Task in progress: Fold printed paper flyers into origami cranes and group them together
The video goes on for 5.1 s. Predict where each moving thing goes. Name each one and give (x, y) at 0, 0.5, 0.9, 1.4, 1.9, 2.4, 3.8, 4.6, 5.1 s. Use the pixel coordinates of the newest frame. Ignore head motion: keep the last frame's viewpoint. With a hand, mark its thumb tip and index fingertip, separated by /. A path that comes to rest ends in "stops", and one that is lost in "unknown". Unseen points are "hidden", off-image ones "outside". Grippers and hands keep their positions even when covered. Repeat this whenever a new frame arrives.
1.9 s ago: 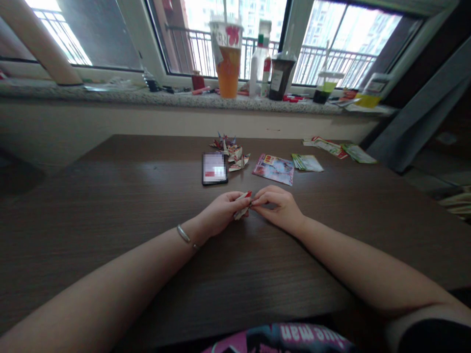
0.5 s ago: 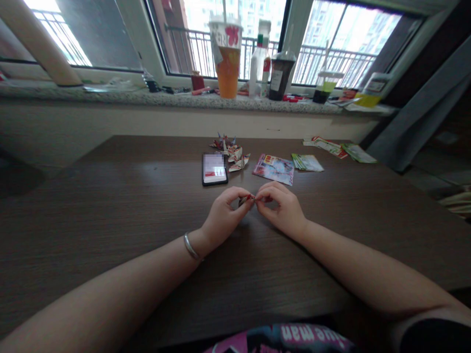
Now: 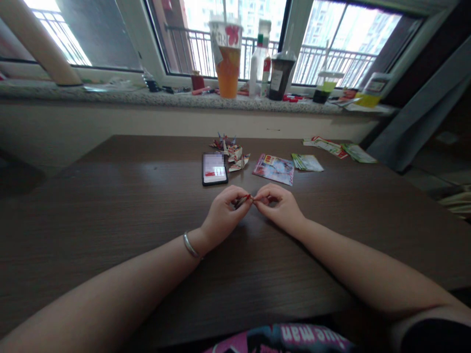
left hand: (251, 200)/(250, 204) (251, 201)/(249, 203) (252, 200)/(250, 200) (250, 197)/(249, 199) (254, 200)/(252, 197) (247, 197)/(245, 200) (252, 205)/(252, 205) (245, 203)/(244, 195) (244, 198)/(246, 199)
right hand: (256, 204)/(255, 202) (253, 202)/(255, 202) (254, 202)/(255, 204) (247, 210)/(251, 203) (250, 202)/(252, 205) (247, 208)/(250, 211) (259, 193)/(257, 194) (255, 203)/(258, 203) (256, 201)/(257, 202)

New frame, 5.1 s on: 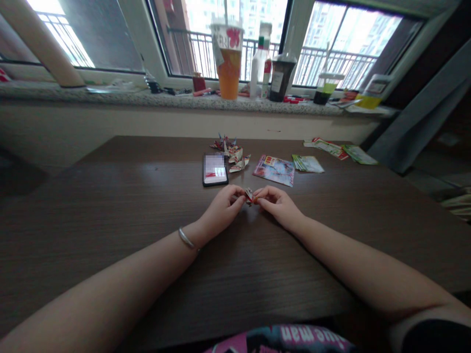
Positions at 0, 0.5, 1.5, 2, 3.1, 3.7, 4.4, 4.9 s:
right hand: (256, 201)/(257, 202) (256, 199)/(254, 199) (259, 195)/(261, 197) (259, 195)/(264, 197) (255, 197)/(256, 200) (255, 195)/(256, 199) (258, 192)/(260, 198) (252, 195)/(255, 197)

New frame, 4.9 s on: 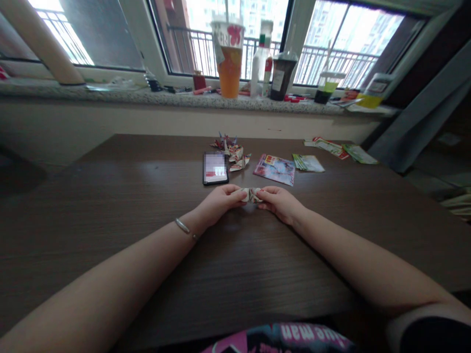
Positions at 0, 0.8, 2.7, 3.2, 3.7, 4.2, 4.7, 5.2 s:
red and white printed origami crane: (252, 195) (252, 199) (252, 185) (252, 186) (253, 185) stops
right hand: (253, 192)/(256, 195) (253, 197)/(253, 199) (258, 186)/(257, 183) (257, 184)/(255, 183) (260, 181)/(254, 180) (262, 177)/(259, 179) (267, 175)/(261, 179) (268, 176)/(261, 179)

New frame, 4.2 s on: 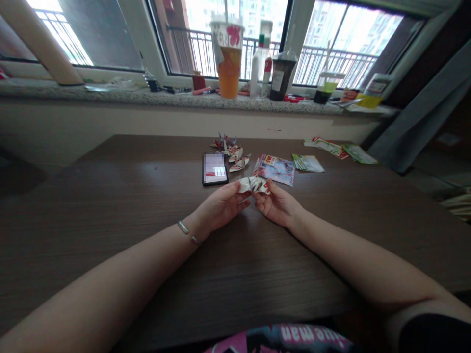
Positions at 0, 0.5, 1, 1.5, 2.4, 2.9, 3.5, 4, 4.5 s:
red and white printed origami crane: (254, 185) (254, 185) (254, 185) (251, 194) (261, 186) (252, 175) (245, 164) (249, 165) (249, 165)
left hand: (242, 183)/(248, 181) (238, 181)/(244, 182) (235, 177)/(238, 183) (232, 178)/(237, 183) (231, 180)/(232, 188) (234, 180)/(233, 185) (234, 178)/(234, 183) (238, 180)/(239, 186) (242, 184)/(244, 190)
right hand: (262, 179)/(258, 181) (267, 177)/(260, 181) (268, 177)/(261, 181) (262, 182)/(260, 183) (269, 179)/(271, 181) (263, 169)/(262, 171) (253, 160)/(253, 161) (262, 168)/(265, 157) (275, 185)/(275, 171)

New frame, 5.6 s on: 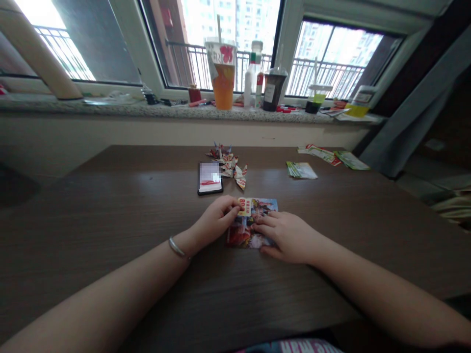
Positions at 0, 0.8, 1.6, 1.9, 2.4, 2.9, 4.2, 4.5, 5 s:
left hand: (240, 209)/(244, 212) (247, 252)/(252, 214) (245, 230)/(253, 215) (246, 234)/(253, 215) (241, 224)/(250, 213) (241, 227)/(250, 215) (247, 229)/(252, 213) stops
right hand: (261, 251)/(252, 230) (269, 257)/(252, 219) (268, 238)/(254, 216) (269, 232)/(257, 225) (271, 236)/(263, 236) (275, 219)/(275, 224) (262, 213)/(262, 211) (263, 212)/(260, 208) (257, 215)/(255, 203)

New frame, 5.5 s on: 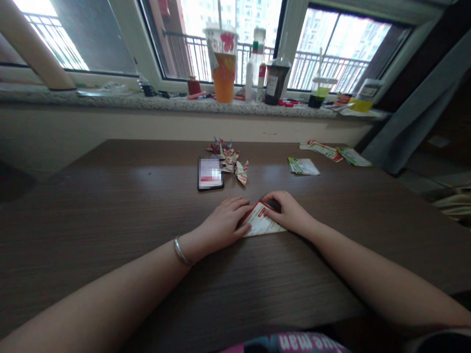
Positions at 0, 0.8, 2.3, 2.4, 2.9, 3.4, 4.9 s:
colorful square printed flyer: (262, 222) (269, 211) (271, 205) (271, 207) (271, 216) (271, 216) (263, 209)
left hand: (250, 225)/(254, 208) (246, 210)/(250, 199) (239, 198)/(242, 197) (239, 201)/(243, 200) (246, 217)/(251, 212) (252, 222)/(255, 222) (252, 227)/(258, 214)
right hand: (264, 212)/(262, 204) (269, 197)/(273, 199) (278, 190)/(282, 195) (276, 191)/(281, 197) (273, 199)/(275, 204) (271, 200)/(273, 202) (264, 224)/(258, 226)

